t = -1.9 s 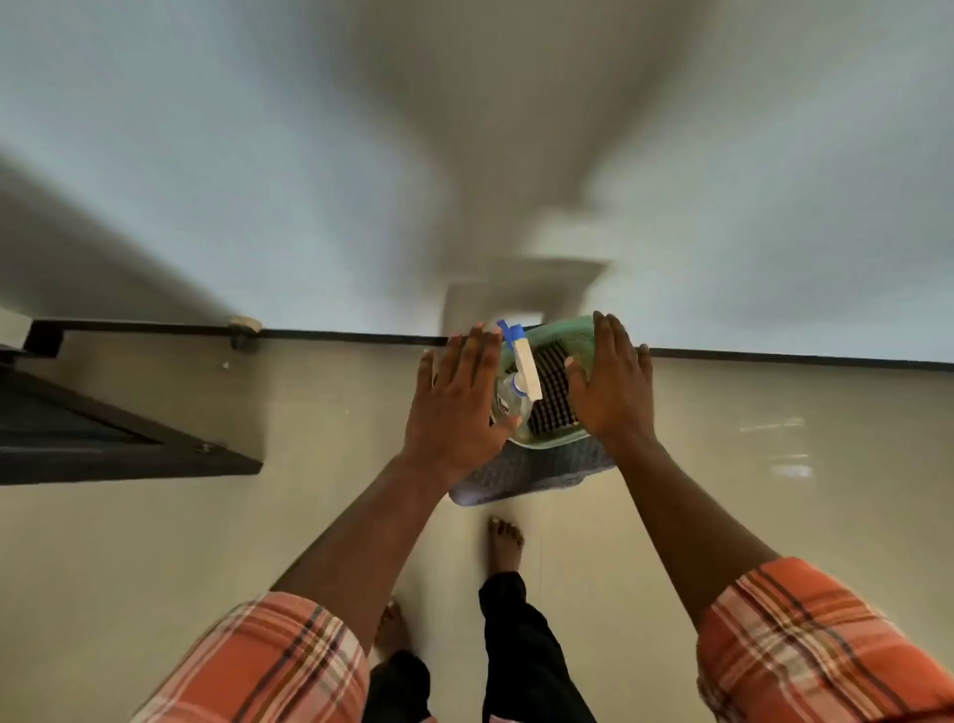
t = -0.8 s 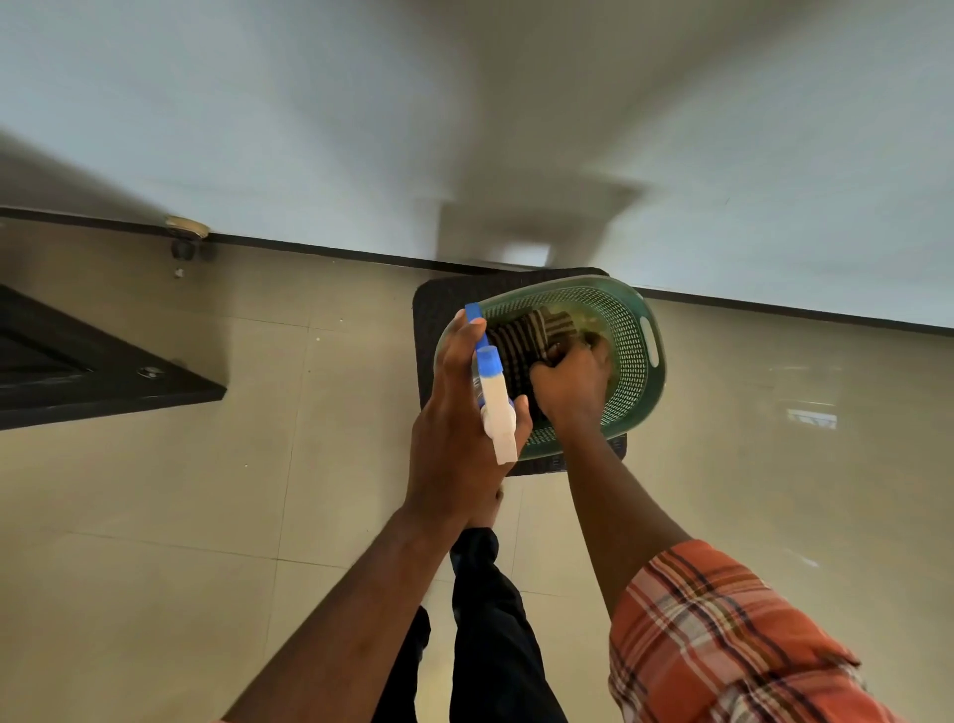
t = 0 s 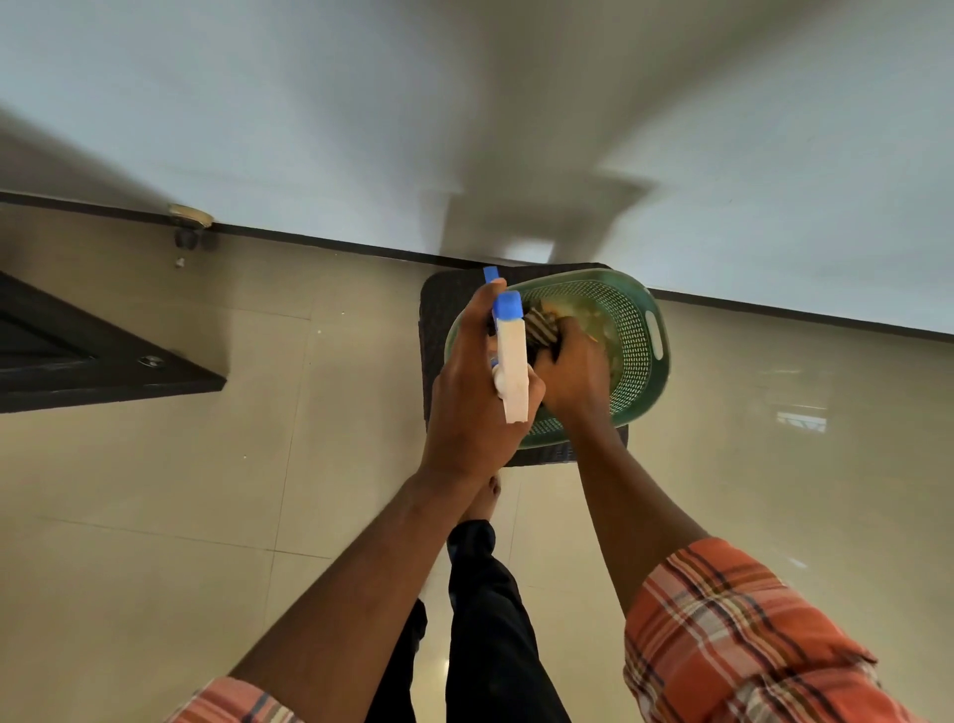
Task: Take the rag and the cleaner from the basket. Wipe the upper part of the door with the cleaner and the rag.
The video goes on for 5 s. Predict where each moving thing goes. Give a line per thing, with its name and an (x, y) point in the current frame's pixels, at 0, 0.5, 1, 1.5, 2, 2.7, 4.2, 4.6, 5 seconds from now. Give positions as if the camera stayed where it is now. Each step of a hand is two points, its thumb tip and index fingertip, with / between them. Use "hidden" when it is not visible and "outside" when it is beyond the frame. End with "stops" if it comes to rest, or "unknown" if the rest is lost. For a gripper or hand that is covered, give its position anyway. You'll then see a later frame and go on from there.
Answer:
clear spray bottle with white and blue trigger: (507, 379) (376, 456) outside outside hidden hidden hidden hidden hidden
brown checkered rag: (544, 337) (545, 428) outside hidden hidden hidden hidden hidden hidden
left hand: (534, 368)/(494, 285) (430, 443)/(351, 300) outside unknown
right hand: (547, 345)/(547, 325) (588, 398)/(589, 359) (208, 720)/(273, 627) outside unknown

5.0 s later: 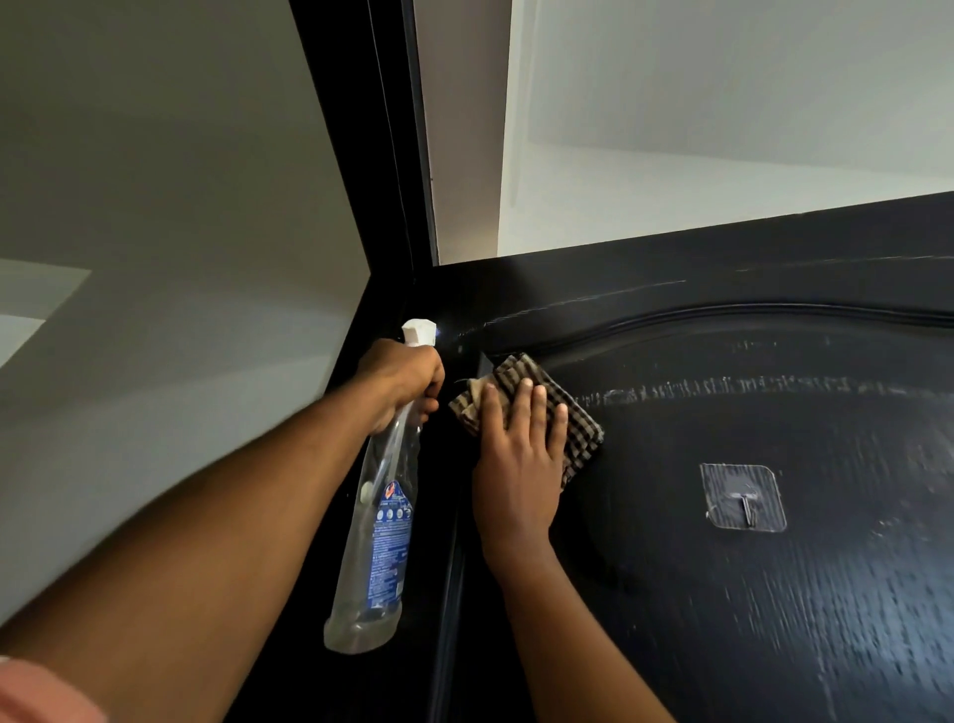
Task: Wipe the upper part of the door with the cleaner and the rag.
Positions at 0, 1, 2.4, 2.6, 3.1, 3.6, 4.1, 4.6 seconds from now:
clear spray bottle with white and blue trigger: (380, 504) (478, 499) (320, 491) (327, 471) (364, 441) (364, 441) (447, 443) (561, 449)
brown checkered rag: (528, 417) (649, 424) (601, 295) (648, 286) (497, 281) (488, 290) (830, 265) (636, 289)
left hand: (433, 390)/(440, 388) (522, 373)/(529, 372) (369, 385)/(384, 372) (378, 371)/(392, 361) (400, 344)/(410, 332) (413, 342)/(419, 342) (505, 336)/(518, 331) (611, 325)/(622, 327)
right hand: (496, 430)/(500, 391) (612, 435)/(615, 401) (564, 299)/(589, 271) (601, 286)/(639, 256) (466, 295)/(470, 267) (450, 306)/(455, 277) (770, 277)/(799, 242) (592, 311)/(579, 277)

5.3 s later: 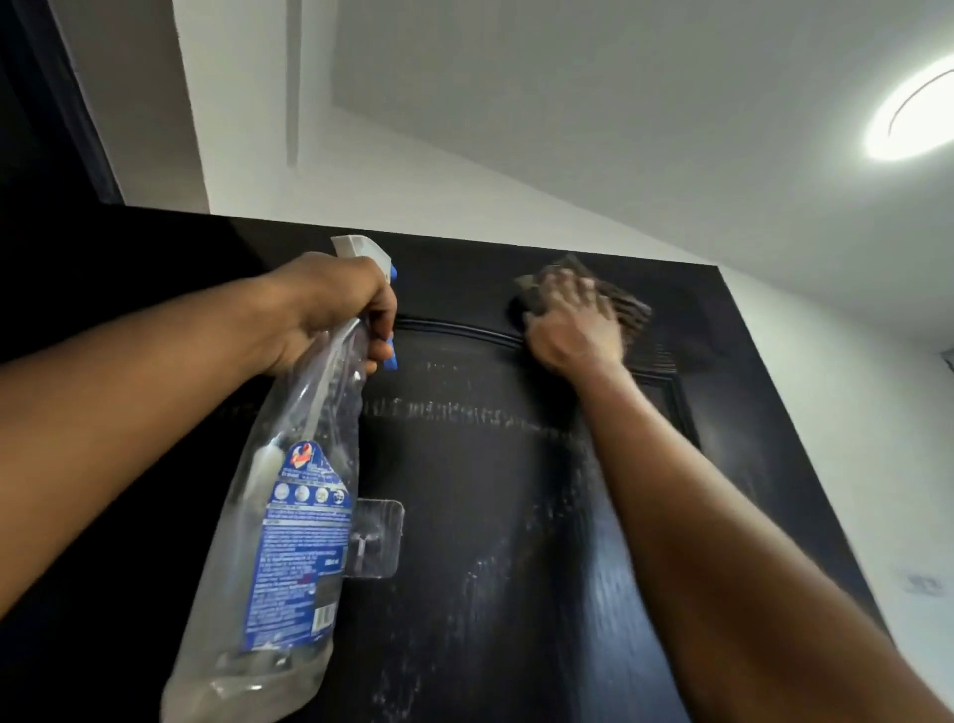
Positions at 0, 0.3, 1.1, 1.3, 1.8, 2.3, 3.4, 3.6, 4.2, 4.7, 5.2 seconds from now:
clear spray bottle with white and blue trigger: (288, 499) (440, 513) (559, 532) (521, 534) (496, 550) (602, 620) outside outside outside outside outside
brown checkered rag: (584, 306) (591, 324) (630, 349) (702, 341) (607, 325) (739, 503) (731, 517) (734, 516) (755, 558) outside (781, 654)
left hand: (376, 336)/(394, 325) (517, 352)/(528, 347) (620, 399)/(619, 392) (593, 401)/(599, 394) (557, 411)/(568, 409) (654, 471)/(663, 466) (729, 674)/(717, 641) outside/(687, 691) outside outside outside
right hand: (533, 312)/(553, 268) (554, 343)/(550, 296) (594, 375)/(576, 331) (660, 336)/(669, 311) (577, 337)/(571, 297) (720, 544)/(689, 481) (708, 549)/(683, 486) (709, 554)/(685, 492) (737, 595)/(710, 532) outside (768, 720)/(722, 629)

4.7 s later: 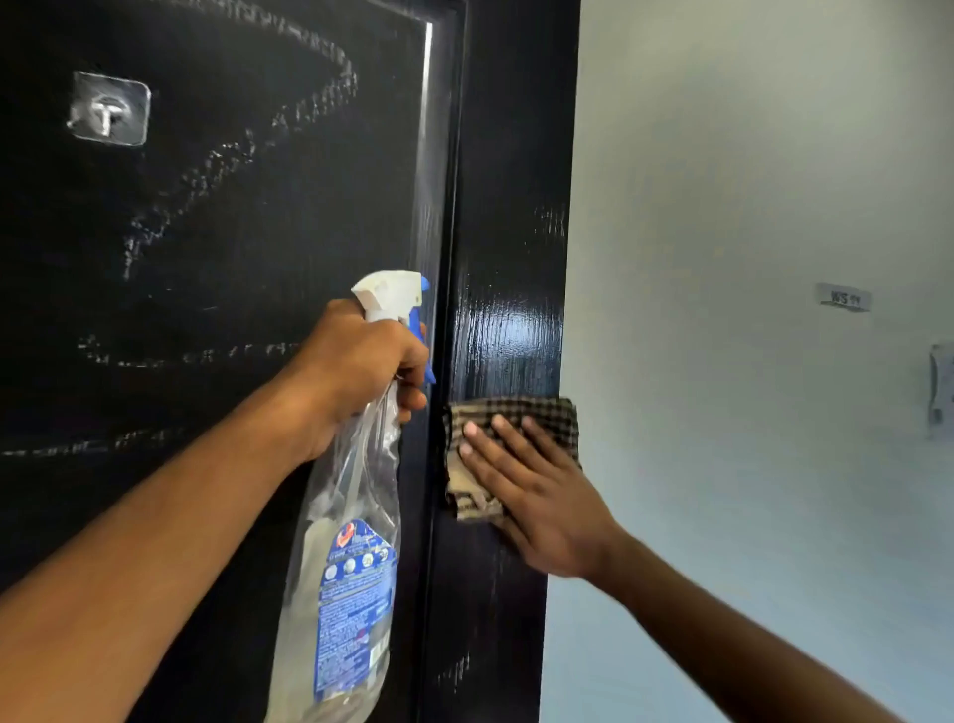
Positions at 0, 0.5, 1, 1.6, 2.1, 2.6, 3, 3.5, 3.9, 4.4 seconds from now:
clear spray bottle with white and blue trigger: (347, 529) (338, 574) outside outside outside (250, 584) (184, 294) (119, 267) outside outside
brown checkered rag: (510, 453) (522, 242) (498, 552) (483, 688) (490, 514) (452, 392) (399, 253) (357, 208) (282, 172) (88, 1)
left hand: (409, 378)/(415, 370) (395, 424)/(405, 405) (403, 610)/(419, 564) (384, 692)/(398, 638) (354, 720)/(368, 664) (291, 506)/(314, 467) (250, 155)/(263, 139) (139, 101)/(159, 82) outside outside
right hand: (490, 502)/(469, 437) (481, 282)/(482, 227) (478, 601)/(459, 534) outside/(443, 664) (452, 556)/(459, 493) (400, 394)/(437, 351) (345, 242)/(391, 202) (298, 191)/(340, 154) (215, 157)/(262, 119) (7, 11)/outside

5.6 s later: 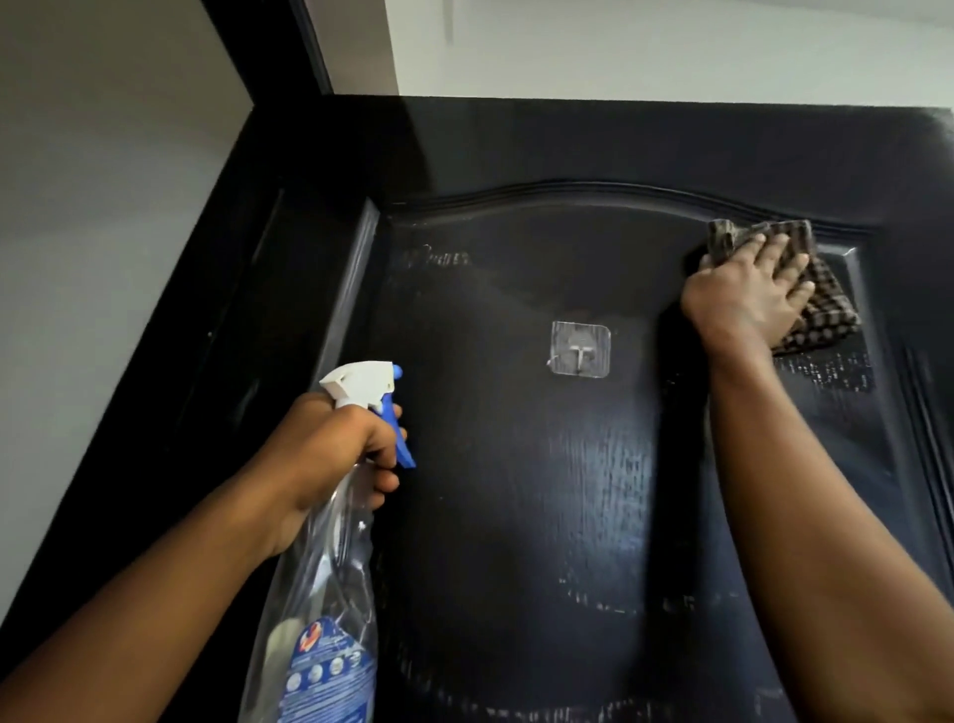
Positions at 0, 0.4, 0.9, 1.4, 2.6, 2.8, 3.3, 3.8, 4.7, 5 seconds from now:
clear spray bottle with white and blue trigger: (320, 604) (225, 638) (187, 685) outside outside outside outside outside outside outside
brown checkered rag: (781, 286) (429, 271) (510, 249) (400, 435) (447, 429) (529, 383) (709, 429) (654, 401) (868, 408) (849, 626)
left hand: (384, 461)/(408, 430) (302, 489)/(331, 452) (276, 522)/(309, 482) (222, 567)/(265, 522) (320, 611)/(352, 559) (330, 619)/(360, 563) (423, 594)/(451, 544) (504, 575)/(530, 531) (672, 652)/(686, 607) outside/(725, 668)
right hand: (715, 262)/(767, 245) (375, 298)/(382, 250) (450, 267)/(465, 220) (382, 491)/(362, 435) (407, 476)/(409, 403) (482, 406)/(507, 346) (648, 440)/(679, 390) (608, 444)/(596, 385) (816, 440)/(798, 381) (805, 690)/(775, 593)

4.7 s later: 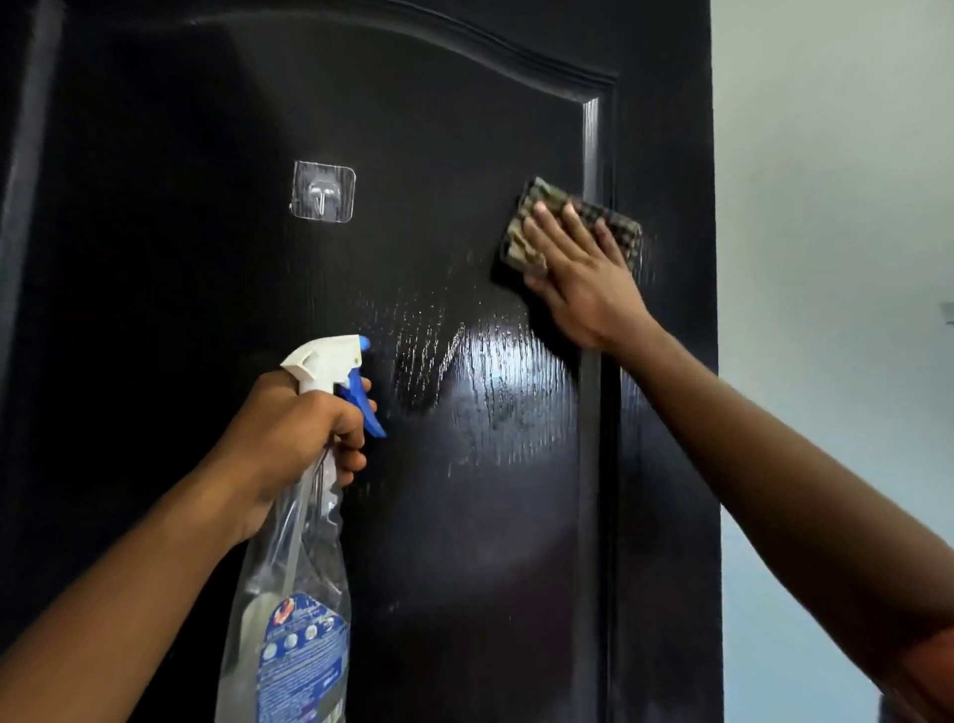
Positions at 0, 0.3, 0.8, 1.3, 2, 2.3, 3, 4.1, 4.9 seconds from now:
clear spray bottle with white and blue trigger: (292, 574) (322, 640) outside outside outside outside outside outside outside
brown checkered rag: (571, 243) (528, 413) (550, 303) (541, 478) (520, 574) (386, 564) (311, 625) (277, 574) (475, 464)
left hand: (351, 439)/(375, 407) (378, 483)/(398, 446) (375, 589)/(400, 539) (357, 651)/(380, 584) outside/(238, 659) outside/(89, 678) outside outside/(39, 632) (95, 636)/(127, 559)
right hand: (527, 272)/(529, 222) (491, 460)/(483, 398) (506, 342)/(512, 289) (506, 517)/(497, 456) (467, 584)/(511, 531) (319, 572)/(382, 521) (243, 618)/(322, 575) (223, 623)/(244, 544) (429, 485)/(462, 429)

